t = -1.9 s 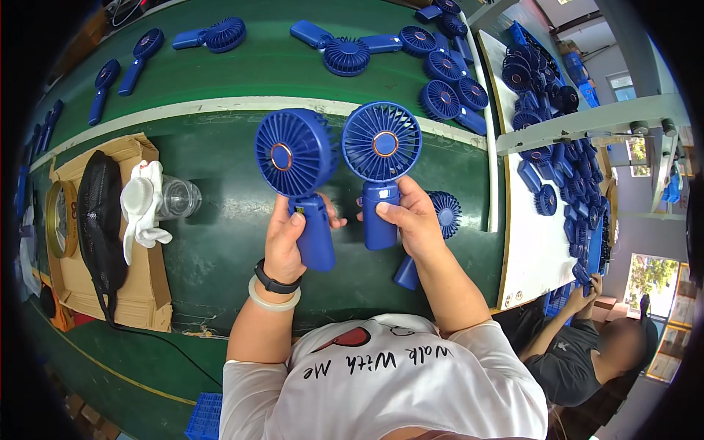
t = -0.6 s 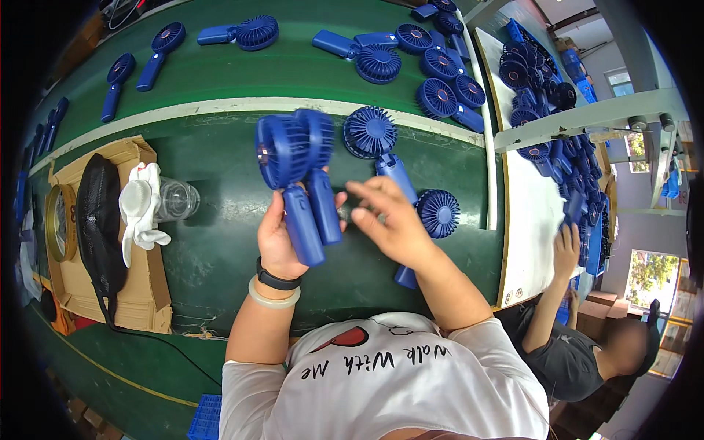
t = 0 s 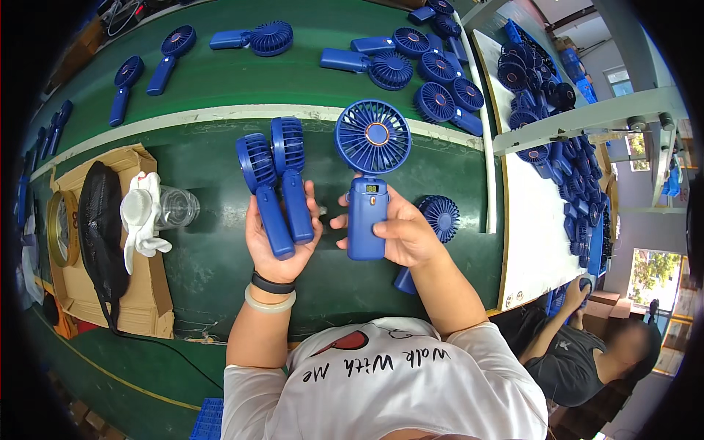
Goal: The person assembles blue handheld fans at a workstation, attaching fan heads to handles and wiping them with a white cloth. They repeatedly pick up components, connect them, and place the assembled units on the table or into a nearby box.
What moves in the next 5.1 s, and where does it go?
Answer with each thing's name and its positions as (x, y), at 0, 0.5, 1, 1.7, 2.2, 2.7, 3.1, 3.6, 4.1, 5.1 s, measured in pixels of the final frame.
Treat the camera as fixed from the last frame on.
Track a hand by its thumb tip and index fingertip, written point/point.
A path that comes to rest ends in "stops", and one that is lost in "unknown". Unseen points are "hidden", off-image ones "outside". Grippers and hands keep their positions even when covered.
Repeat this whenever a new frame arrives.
blue handheld fan: (264, 192) (267, 195) (281, 208) (454, 252) (535, 280) (537, 225) (533, 206) stops
blue handheld fan: (292, 178) (297, 176) (313, 187) (463, 197) (519, 255) (540, 222) (549, 205) stops
blue handheld fan: (371, 178) (368, 178) (378, 177) (454, 176) (508, 238) (535, 224) (548, 218) (561, 211) stops
blue handheld fan: (431, 236) (431, 236) (431, 236) (426, 231) (423, 227) (283, 185) stops
left hand: (255, 197)/(299, 176) (253, 202)/(303, 175) (267, 224)/(318, 184) (452, 280)/(435, 221) (401, 257)/(423, 238) (350, 226)/(349, 192) (386, 233)/(386, 203) (403, 254)/(412, 233) (304, 363)/(296, 360) (284, 355)/(280, 354)
right hand: (378, 210)/(356, 179) (366, 206)/(358, 182) (372, 204)/(367, 179) (449, 285)/(431, 228) (539, 295)/(510, 241) (534, 232)/(534, 220) (533, 234)/(543, 227) (415, 364)/(415, 366) (577, 289)/(582, 282) (464, 287)/(464, 283)

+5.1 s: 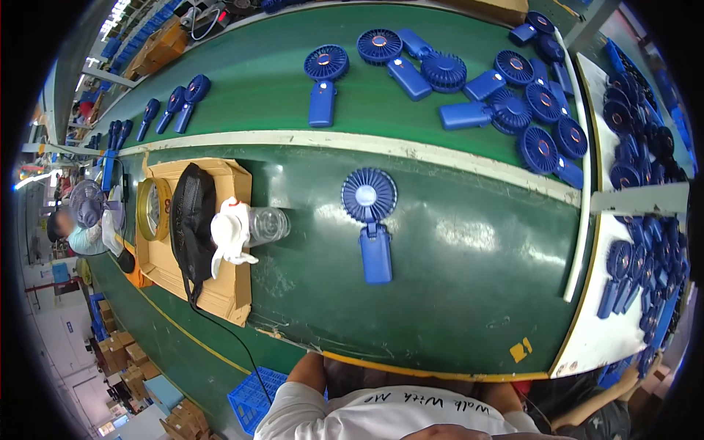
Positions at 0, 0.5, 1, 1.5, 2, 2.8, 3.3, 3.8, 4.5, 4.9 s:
blue handheld fan: (550, 159) (550, 159) (550, 159) (550, 159) (550, 159) (558, 168) (422, 218) (423, 226) (437, 212) (416, 218)
blue handheld fan: (489, 112) (489, 112) (489, 112) (489, 112) (489, 112) (489, 112) (489, 112) (522, 142) (558, 250) (558, 250)
blue handheld fan: (324, 82) (324, 82) (324, 82) (324, 82) (324, 82) (324, 82) (324, 82) (324, 82) (324, 82) (443, 130)
left hand: (342, 353)/(339, 351) (341, 336)/(338, 332) (337, 337)/(335, 334) (332, 318)/(331, 314) (346, 380)/(349, 378) (401, 247)/(397, 214) (450, 261)/(443, 229) (423, 264)/(432, 224) (404, 231)/(444, 226) (441, 249)/(428, 212)
right hand: (530, 337)/(532, 333) (620, 335)/(623, 329) (493, 355)/(495, 350) (482, 338)/(484, 326) (479, 392)/(483, 388) (563, 195)/(566, 166) (436, 245)/(441, 228) (515, 149)/(498, 128) (476, 119)/(479, 88) (469, 141)/(452, 148)

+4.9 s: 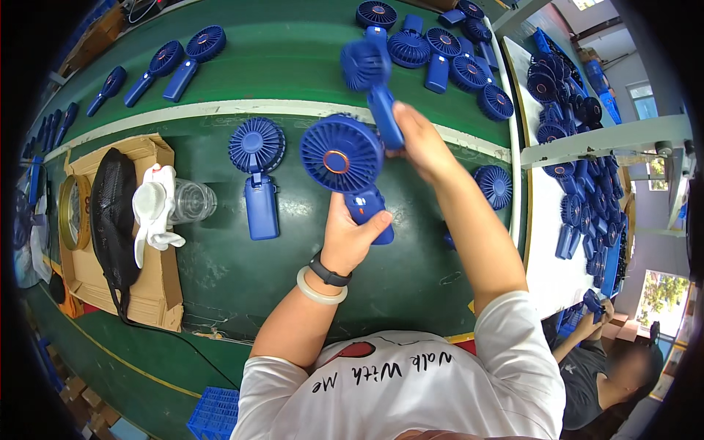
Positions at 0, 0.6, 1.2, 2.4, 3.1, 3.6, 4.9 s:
blue handheld fan: (351, 181) (366, 180) (360, 181) (284, 159) (340, 179) (342, 179) (316, 174)
blue handheld fan: (374, 91) (455, 194) (436, 174) (434, 145) (429, 150) (417, 151) (356, 146)
blue handheld fan: (376, 26) (376, 26) (376, 26) (376, 26) (376, 26) (376, 26) (434, 125)
left hand: (382, 208)/(362, 174) (381, 206)/(372, 179) (377, 207)/(371, 181) (325, 176)/(303, 158) (380, 222)/(368, 177) (386, 223)/(370, 169) (359, 217)/(343, 162)
right hand: (398, 103)/(380, 114) (468, 220)/(457, 212) (452, 195)/(454, 178) (417, 173)/(402, 160) (406, 181)/(402, 159) (396, 193)/(393, 167) (443, 199)/(409, 136)

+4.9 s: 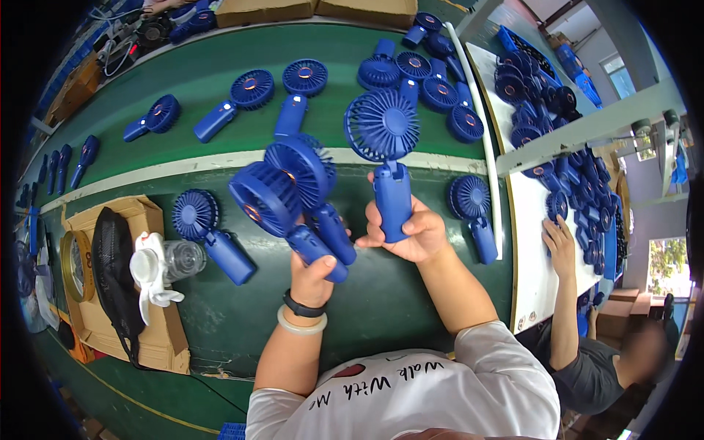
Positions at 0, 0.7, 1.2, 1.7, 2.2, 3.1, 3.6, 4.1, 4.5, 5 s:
blue handheld fan: (289, 223) (283, 224) (296, 227) (299, 231) (311, 233) (541, 255) (556, 249) (558, 229) stops
blue handheld fan: (313, 199) (313, 202) (331, 207) (334, 208) (346, 207) (550, 245) (562, 235) (568, 231) stops
blue handheld fan: (386, 163) (397, 186) (391, 190) (385, 191) (377, 191) (528, 227) (563, 236) (576, 239) stops
blue handheld fan: (299, 97) (299, 97) (299, 97) (299, 97) (299, 97) (371, 101) (440, 219) (369, 220) (348, 209) (344, 210)
blue handheld fan: (464, 117) (464, 117) (464, 117) (464, 117) (464, 117) (464, 117) (464, 117) (464, 117) (464, 132) (455, 128)
left hand: (333, 258)/(314, 206) (310, 262)/(307, 203) (334, 272)/(325, 208) (340, 273)/(332, 215) (360, 272)/(347, 215) (391, 146)/(381, 131) (392, 274)/(419, 240) (328, 231)/(379, 233) (314, 236)/(357, 219) (315, 234)/(355, 212)
right hand: (409, 229)/(370, 173) (411, 216)/(382, 190) (383, 217)/(380, 186) (380, 217)/(380, 188) (370, 229)/(371, 187) (554, 267)/(522, 236) (549, 256)/(556, 247) (492, 189)/(498, 166) (473, 143)/(450, 121) (460, 149)/(445, 112)

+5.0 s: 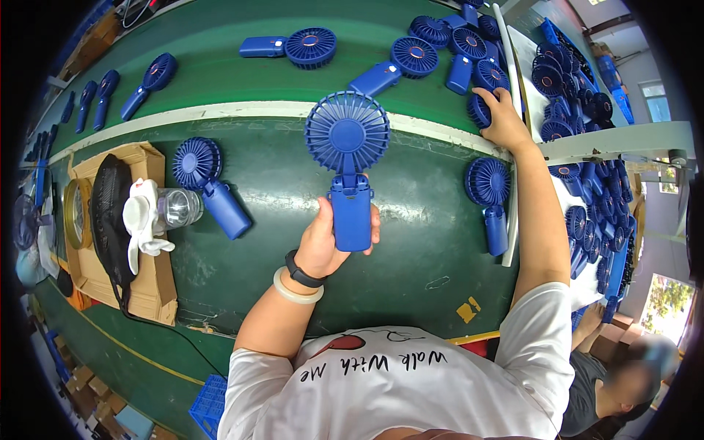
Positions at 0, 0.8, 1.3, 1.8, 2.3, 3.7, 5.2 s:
blue handheld fan: (349, 172) (336, 125) (342, 138) (349, 133) (352, 127) (350, 117) (328, 136)
blue handheld fan: (484, 107) (395, 270) (393, 258) stops
blue handheld fan: (489, 70) (489, 70) (487, 79) (496, 104) stops
blue handheld fan: (466, 4) (466, 4) (466, 4) (466, 4) (466, 4) (466, 4) (465, 182)
long white rod: (518, 110) (518, 110) (518, 110) (518, 110) (496, 53) (495, 38) (514, 132)
left hand: (315, 194)/(363, 176) (350, 166)/(343, 137) (354, 187)/(337, 152) (355, 188)/(336, 152) (350, 192)/(334, 154) (348, 190)/(333, 154) (348, 164)/(331, 130)
right hand: (486, 129)/(476, 88) (430, 317)/(394, 312) (463, 52)/(482, 48) (474, 33)/(479, 29) (475, 55)/(494, 51) (494, 38)/(498, 41) (490, 234)/(493, 208)

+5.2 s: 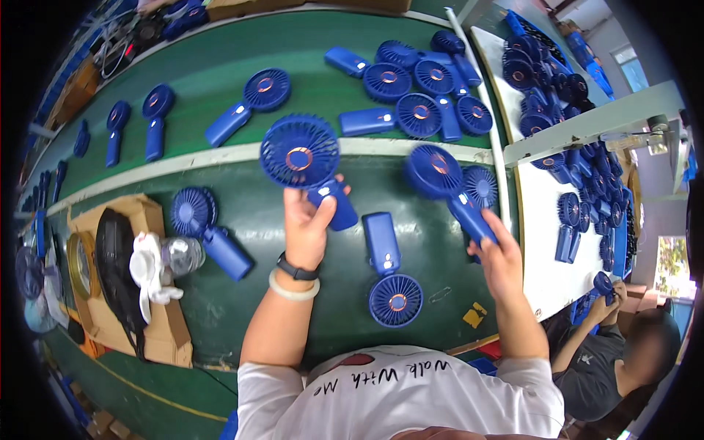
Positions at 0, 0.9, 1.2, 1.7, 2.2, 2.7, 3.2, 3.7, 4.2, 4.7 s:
blue handheld fan: (311, 175) (296, 224) (289, 227) (293, 248) (294, 247) (286, 245) stops
blue handheld fan: (389, 274) (389, 274) (389, 274) (389, 274) (389, 274) (389, 274) (406, 257) (413, 203) (398, 213) (401, 211)
blue handheld fan: (451, 194) (411, 193) (399, 195) (388, 201) (388, 202) (320, 213) (313, 217) (311, 216) (302, 215) (305, 214)
left hand: (335, 197)/(314, 166) (327, 259)/(308, 228) (332, 263)/(320, 243) (335, 294)/(333, 234) (340, 295)/(335, 231) (309, 301)/(325, 229) (313, 307)/(323, 228) (321, 302)/(323, 228) (318, 293)/(320, 241) (319, 294)/(325, 241)
right hand: (483, 240)/(482, 213) (454, 210)/(396, 199) (424, 224)/(392, 205) (389, 231)/(387, 204) (385, 234)/(385, 202) (359, 271)/(354, 232) (430, 251)/(408, 235) (438, 206)/(393, 205) (395, 238)/(388, 208) (395, 234)/(392, 203)

